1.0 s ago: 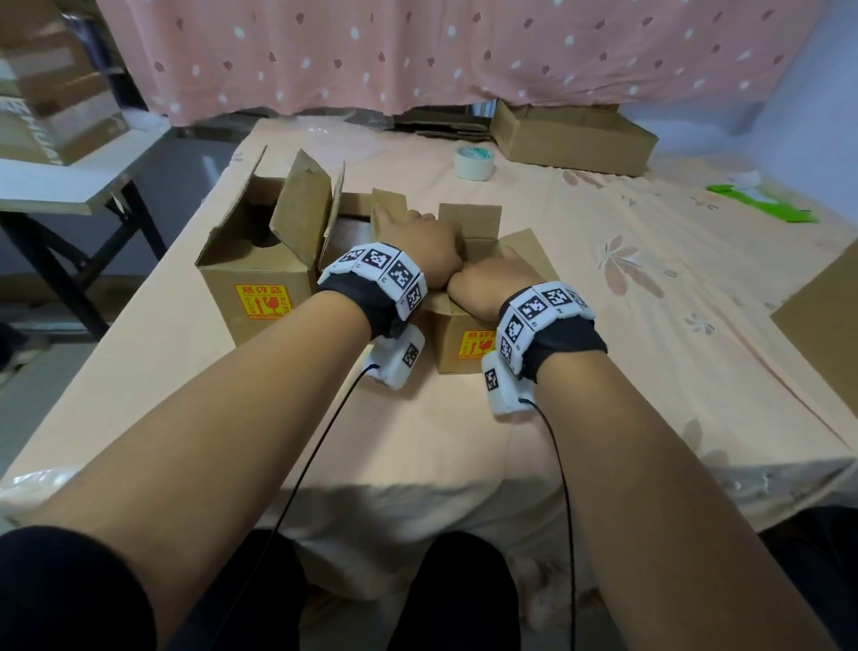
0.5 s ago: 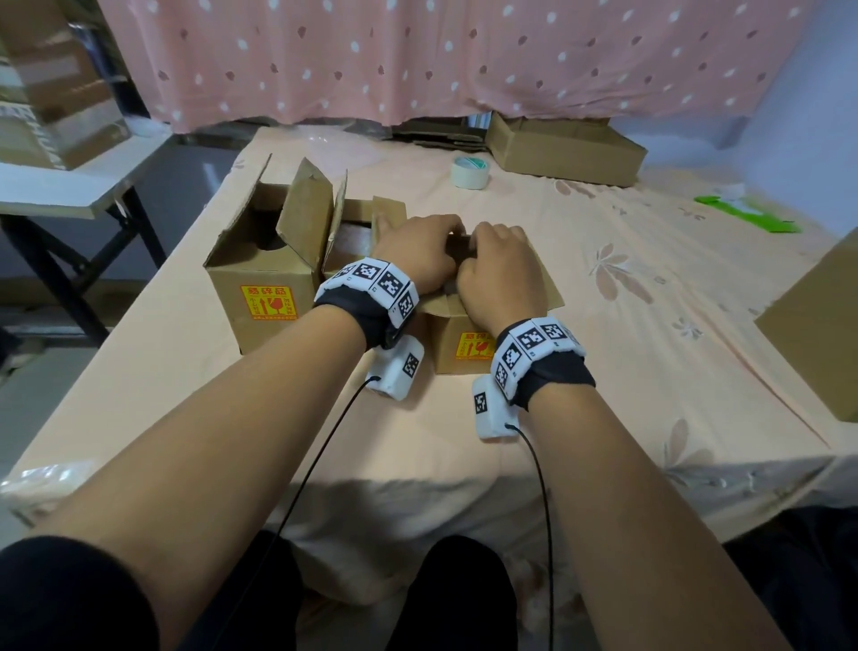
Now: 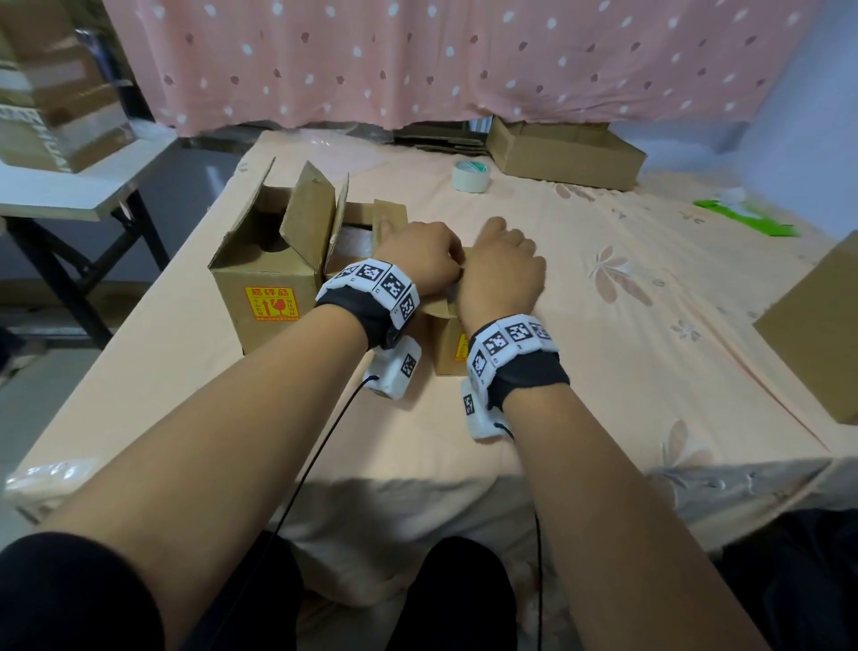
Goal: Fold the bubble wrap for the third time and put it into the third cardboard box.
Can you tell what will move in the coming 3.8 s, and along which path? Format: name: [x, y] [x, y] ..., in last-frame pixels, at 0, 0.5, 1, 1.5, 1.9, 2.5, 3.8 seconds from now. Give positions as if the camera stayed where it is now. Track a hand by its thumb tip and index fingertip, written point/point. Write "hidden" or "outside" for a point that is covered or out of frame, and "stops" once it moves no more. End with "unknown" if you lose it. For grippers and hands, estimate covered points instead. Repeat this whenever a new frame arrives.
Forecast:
small cardboard box with yellow sticker: [469, 311] [469, 309] [459, 298] [448, 292] [441, 286] [433, 285] [432, 283]
cardboard box with yellow sticker and white mark: [365, 259] [365, 259] [365, 259] [365, 259] [365, 259] [351, 279] [338, 281]
left hand: [449, 261]/[457, 264] [450, 243]/[462, 235] [424, 243]/[440, 193] [416, 237]/[429, 212] [393, 227]/[339, 184] [340, 218]/[319, 182] [356, 243]/[329, 263]
right hand: [483, 261]/[502, 227] [469, 273]/[462, 277] [453, 245]/[447, 252] [454, 257]/[439, 248] [423, 256]/[436, 263] [390, 240]/[426, 240] [376, 252]/[421, 240]

